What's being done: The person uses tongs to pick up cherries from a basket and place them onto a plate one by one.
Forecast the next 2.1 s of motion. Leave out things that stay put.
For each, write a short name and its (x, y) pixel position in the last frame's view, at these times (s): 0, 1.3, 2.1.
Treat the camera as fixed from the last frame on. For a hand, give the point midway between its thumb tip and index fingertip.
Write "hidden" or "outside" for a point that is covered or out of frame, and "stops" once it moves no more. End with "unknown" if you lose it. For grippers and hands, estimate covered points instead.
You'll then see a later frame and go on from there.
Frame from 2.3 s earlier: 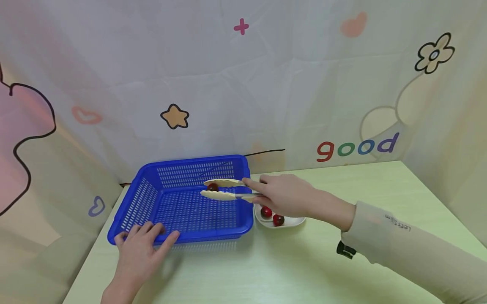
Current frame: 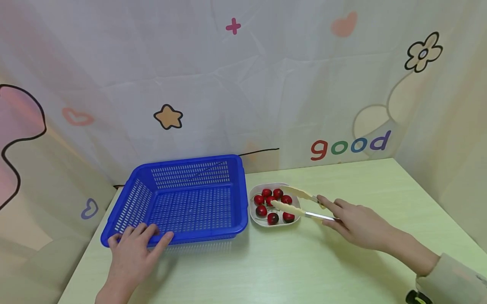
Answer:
cream-tipped metal tongs: (310, 208) (344, 192) (351, 199)
right hand: (318, 207) (347, 194) (353, 209)

